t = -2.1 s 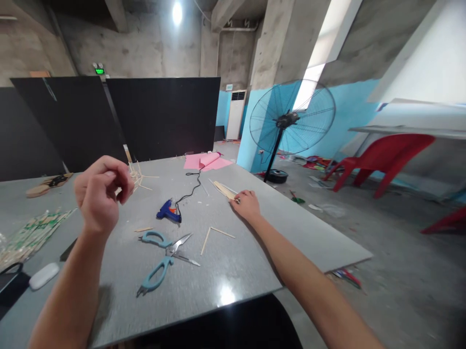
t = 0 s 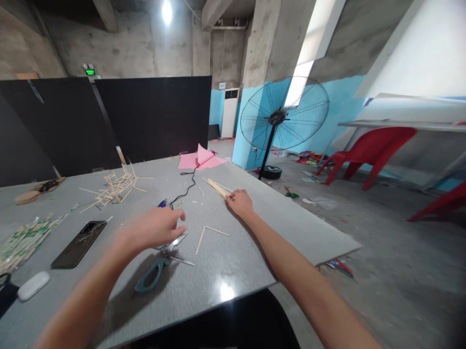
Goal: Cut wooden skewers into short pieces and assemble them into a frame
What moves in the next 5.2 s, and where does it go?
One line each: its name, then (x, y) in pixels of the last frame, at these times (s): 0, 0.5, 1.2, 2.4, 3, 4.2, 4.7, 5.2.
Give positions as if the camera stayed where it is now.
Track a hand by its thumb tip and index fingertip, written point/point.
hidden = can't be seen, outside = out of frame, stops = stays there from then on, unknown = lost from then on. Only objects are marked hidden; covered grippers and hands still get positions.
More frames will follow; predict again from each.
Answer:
left hand: (184, 227)/(184, 225) (192, 247)/(194, 236) (194, 250)/(198, 241) (199, 244)/(193, 242) (196, 246)/(191, 247) (197, 236)/(189, 241) (182, 211)/(176, 216) (183, 212)/(176, 218)

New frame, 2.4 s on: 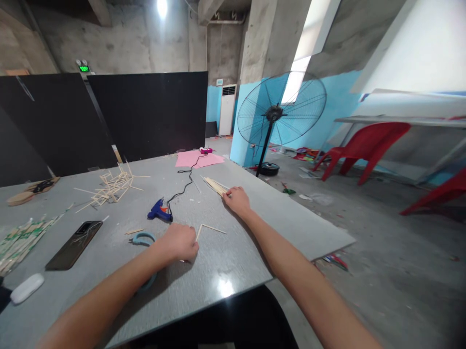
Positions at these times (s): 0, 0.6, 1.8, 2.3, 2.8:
left hand: (195, 243)/(189, 241) (193, 245)/(188, 246) (193, 235)/(186, 240) (178, 210)/(172, 215) (179, 210)/(172, 217)

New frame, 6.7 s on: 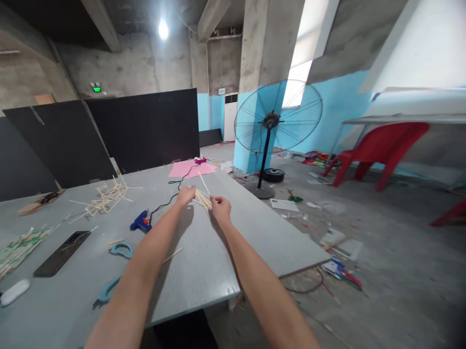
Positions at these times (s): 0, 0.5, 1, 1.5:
long wooden skewer: (205, 184) (181, 197) (187, 200) (185, 200)
left hand: (199, 187)/(199, 193) (170, 248)/(171, 249) (173, 253)/(170, 253) (159, 241)/(156, 246)
right hand: (211, 195)/(211, 201) (191, 207)/(194, 212) (195, 208)/(197, 211) (195, 209)/(198, 212)

